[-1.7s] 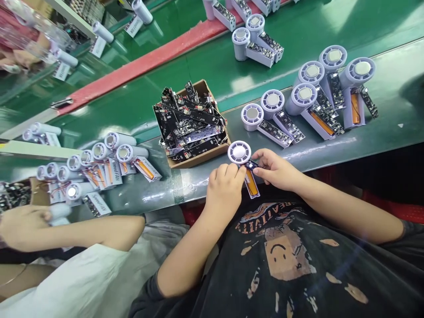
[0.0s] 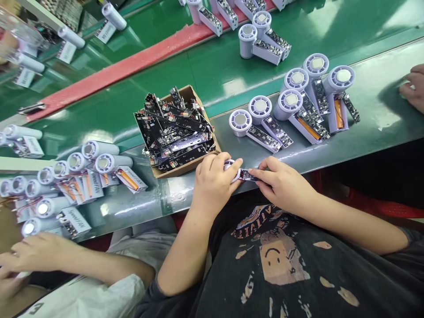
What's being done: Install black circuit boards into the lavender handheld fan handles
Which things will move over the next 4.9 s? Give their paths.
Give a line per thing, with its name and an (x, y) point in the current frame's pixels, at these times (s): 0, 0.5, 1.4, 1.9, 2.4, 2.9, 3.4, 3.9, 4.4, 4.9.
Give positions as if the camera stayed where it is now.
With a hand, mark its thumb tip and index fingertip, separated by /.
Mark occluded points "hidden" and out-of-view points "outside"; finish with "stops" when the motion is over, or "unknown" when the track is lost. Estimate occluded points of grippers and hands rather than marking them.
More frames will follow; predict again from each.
lavender handheld fan: (240, 173) (244, 174) (238, 174) (233, 177) (238, 172) (243, 163) (231, 171) (240, 173) (235, 173) (240, 174)
black circuit board: (253, 175) (257, 169) (224, 192) (241, 197) (251, 191) (256, 190) (260, 187) (235, 193) (224, 186) (233, 197)
left hand: (237, 174)/(241, 160) (240, 176)/(241, 161) (225, 191)/(226, 185) (237, 199)/(239, 190) (240, 198)/(243, 188) (240, 171)/(245, 168) (228, 183)/(234, 183) (237, 183)/(236, 182) (215, 197)/(218, 178) (231, 185)/(227, 175)
right hand: (259, 179)/(247, 171) (267, 168)/(256, 165) (246, 179)/(245, 179) (242, 172)/(239, 171) (251, 177)/(245, 180) (254, 175)/(247, 181) (252, 170)/(249, 171) (237, 170)/(231, 170) (228, 172)/(228, 176) (241, 183)/(239, 182)

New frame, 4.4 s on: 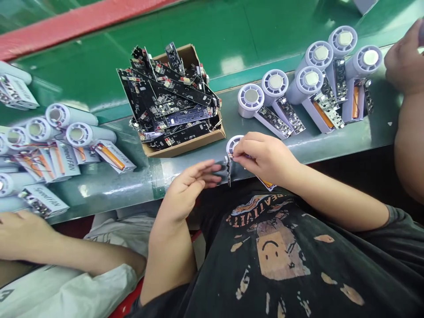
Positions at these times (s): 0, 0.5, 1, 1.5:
black circuit board: (229, 170) (238, 183) (231, 183) (237, 180)
left hand: (218, 182)/(221, 162) (236, 170)/(232, 159) (232, 171)/(228, 160) (239, 179)/(232, 164)
right hand: (235, 155)/(234, 160) (248, 169)/(245, 168) (243, 165)/(243, 166) (244, 164)/(239, 162)

